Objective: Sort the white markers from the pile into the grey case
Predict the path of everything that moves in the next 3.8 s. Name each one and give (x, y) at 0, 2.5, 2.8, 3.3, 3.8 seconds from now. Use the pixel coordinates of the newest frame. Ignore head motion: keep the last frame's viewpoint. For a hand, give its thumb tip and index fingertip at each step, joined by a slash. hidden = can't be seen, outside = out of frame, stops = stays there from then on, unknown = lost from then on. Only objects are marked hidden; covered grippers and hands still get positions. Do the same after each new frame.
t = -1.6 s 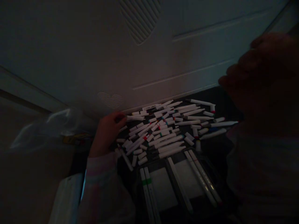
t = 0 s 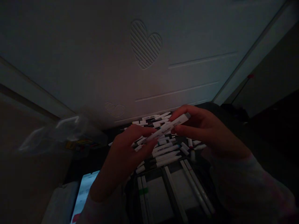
white marker with grey tip: (169, 126) (178, 115) (175, 115) (177, 112) (193, 104)
left hand: (155, 142)/(158, 133) (136, 144)/(137, 147) (153, 146)/(152, 147) (155, 145)/(154, 146) (170, 141)/(168, 142)
right hand: (173, 130)/(170, 123) (185, 124)/(177, 116) (180, 124)/(173, 120) (183, 120)/(177, 120) (200, 112)/(190, 111)

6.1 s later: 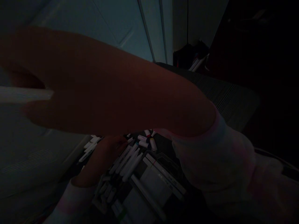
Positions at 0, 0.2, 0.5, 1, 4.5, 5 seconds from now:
left hand: (126, 143)/(125, 144) (129, 141)/(129, 143) (131, 141)/(131, 141) (129, 139)/(129, 136) (118, 160)/(120, 161) (117, 160)/(119, 158)

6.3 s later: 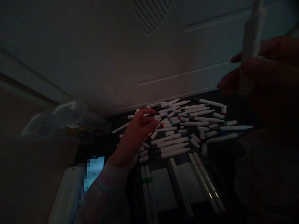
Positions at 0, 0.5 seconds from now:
white marker with grey tip: (251, 44) (193, 111)
left hand: (160, 122)/(156, 114) (162, 135)/(163, 133)
right hand: (245, 63)/(239, 59) (196, 115)/(188, 114)

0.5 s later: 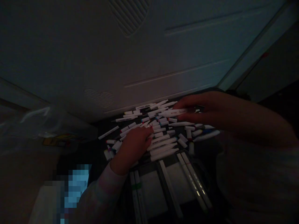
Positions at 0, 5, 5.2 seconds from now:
white marker with grey tip: (177, 113) hidden (165, 113)
left hand: (151, 138)/(153, 135) (120, 150)/(121, 146) (119, 144)/(119, 142)

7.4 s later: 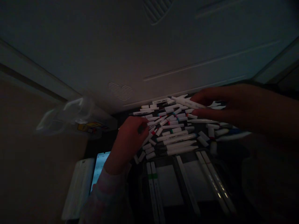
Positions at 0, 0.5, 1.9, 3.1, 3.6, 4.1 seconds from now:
left hand: (147, 128)/(148, 124) (162, 135)/(159, 133) (162, 138)/(161, 137) (150, 134)/(147, 136) (160, 138)/(165, 135) (160, 139)/(170, 137)

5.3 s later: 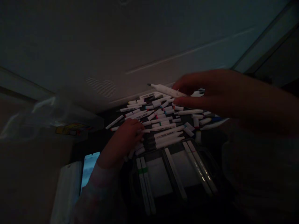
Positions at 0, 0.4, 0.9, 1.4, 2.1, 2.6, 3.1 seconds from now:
white marker with grey tip: (169, 91) (172, 84) hidden hidden hidden (151, 120) (142, 118)
white marker cap with grey end: hidden (128, 135) hidden hidden (82, 102) (84, 99) (96, 106)
left hand: (143, 134)/(144, 132) (129, 140)/(126, 137) unknown
right hand: (175, 101)/(170, 98) (177, 94)/(163, 90) unknown

